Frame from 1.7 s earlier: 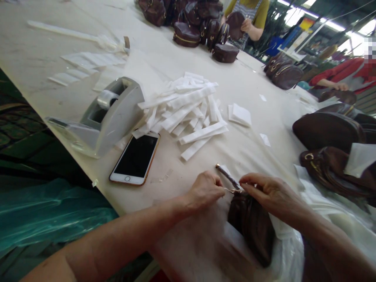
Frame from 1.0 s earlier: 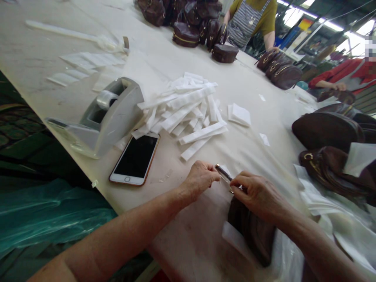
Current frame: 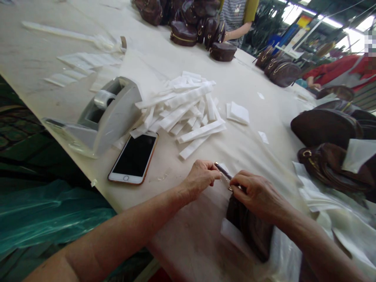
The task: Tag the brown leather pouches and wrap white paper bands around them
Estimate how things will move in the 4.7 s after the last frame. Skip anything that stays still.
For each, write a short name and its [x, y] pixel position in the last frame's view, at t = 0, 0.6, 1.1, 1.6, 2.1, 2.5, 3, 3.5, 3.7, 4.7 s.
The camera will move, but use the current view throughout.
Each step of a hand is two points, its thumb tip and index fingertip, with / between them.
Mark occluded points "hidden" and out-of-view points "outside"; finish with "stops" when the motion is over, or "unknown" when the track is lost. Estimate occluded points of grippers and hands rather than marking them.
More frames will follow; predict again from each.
white hang tag with string: hidden hidden hidden hidden [260, 222] [263, 225] [262, 223] [260, 212] [260, 210] [235, 169]
left hand: [220, 177]/[217, 178] [227, 186]/[233, 181] [228, 184]/[233, 186] [228, 189]/[227, 188] [228, 184]/[226, 183] [227, 185]/[227, 184] [228, 184]/[223, 180] [228, 175]/[227, 168] [227, 170]/[225, 165] [236, 172]/[226, 154]
right hand: [233, 186]/[229, 190] [235, 185]/[230, 189] [236, 185]/[231, 190] [235, 186]/[231, 190] [234, 186]/[229, 188] [231, 184]/[227, 190] [235, 184]/[231, 188] [238, 194]/[238, 192] [245, 197]/[243, 193] [237, 175]/[231, 174]

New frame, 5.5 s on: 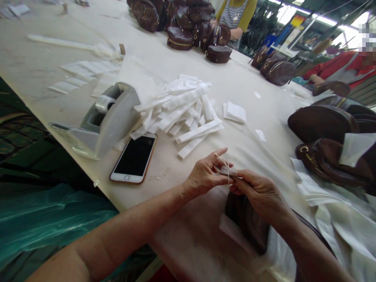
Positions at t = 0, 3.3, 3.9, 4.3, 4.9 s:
brown leather pouch: [248, 221] outside outside hidden hidden
brown leather pouch: [335, 163] [335, 163] [335, 163] [335, 163] [361, 147]

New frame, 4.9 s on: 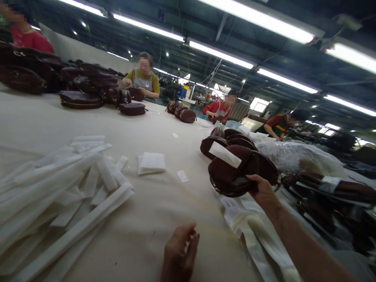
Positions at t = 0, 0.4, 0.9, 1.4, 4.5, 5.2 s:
brown leather pouch: [234, 170] outside hidden hidden hidden hidden
left hand: [190, 234]/[191, 225] outside/[147, 255] unknown
right hand: [246, 168]/[245, 170] outside outside unknown

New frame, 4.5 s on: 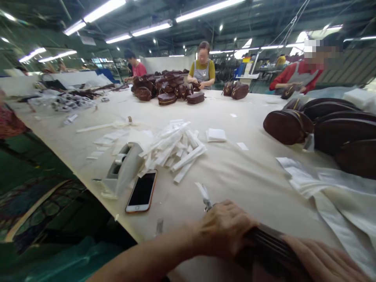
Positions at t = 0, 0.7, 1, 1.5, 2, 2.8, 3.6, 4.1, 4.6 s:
brown leather pouch: [267, 251] [257, 244] [258, 244] [293, 265] [288, 260] [284, 256] [285, 254] [282, 249] [280, 244]
narrow white paper strip: hidden [190, 156] [250, 162] [302, 250] [287, 248] [287, 247] [288, 243] [283, 235] [278, 228]
left hand: [268, 254]/[263, 239] [189, 159]/[186, 158] [219, 170]/[216, 168] [263, 227]/[266, 230] [275, 254]/[276, 235] [269, 250]/[280, 231] [283, 254]/[283, 227] unknown

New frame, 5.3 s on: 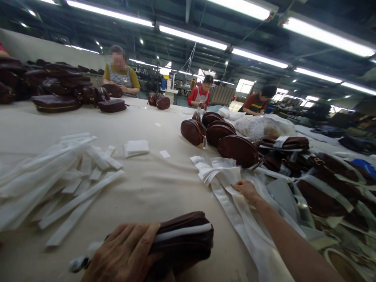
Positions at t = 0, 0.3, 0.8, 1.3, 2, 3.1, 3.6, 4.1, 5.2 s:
brown leather pouch: [164, 244] [163, 248] [153, 261] [154, 266] [151, 265] [172, 281] [167, 258] [174, 244] [170, 251]
narrow white paper strip: [167, 235] [164, 237] [160, 240] [163, 239] [168, 246] [183, 260] hidden hidden hidden
wide white paper band: [244, 205] [244, 205] [224, 200] hidden outside outside [135, 216] [168, 213] [172, 224]
left hand: [153, 246]/[159, 227] [153, 246]/[160, 227] [155, 248]/[159, 233] [160, 250]/[156, 235] [138, 255]/[151, 221] [130, 272]/[156, 250] [156, 220]/[143, 217] [173, 205]/[166, 212] [153, 215]/[154, 214]
right hand: [231, 182]/[234, 181] [236, 180]/[237, 181] [227, 178]/[223, 175] [192, 250]/[170, 257] [165, 217]/[156, 219] [169, 232]/[163, 234] outside outside [178, 222]/[167, 219]

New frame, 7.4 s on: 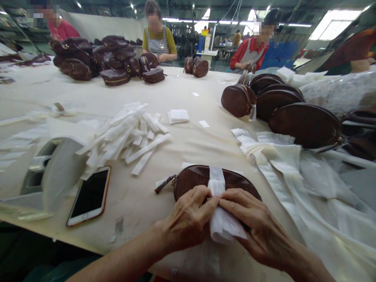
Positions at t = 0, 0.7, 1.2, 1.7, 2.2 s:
wide white paper band: [219, 194] [217, 188] stops
left hand: [212, 211]/[219, 199] [211, 221]/[217, 215] [208, 222]/[216, 218] [220, 234]/[216, 224] [224, 230]/[221, 215]
right hand: [232, 224]/[214, 206] [235, 229]/[217, 214] [235, 225]/[218, 215] stops

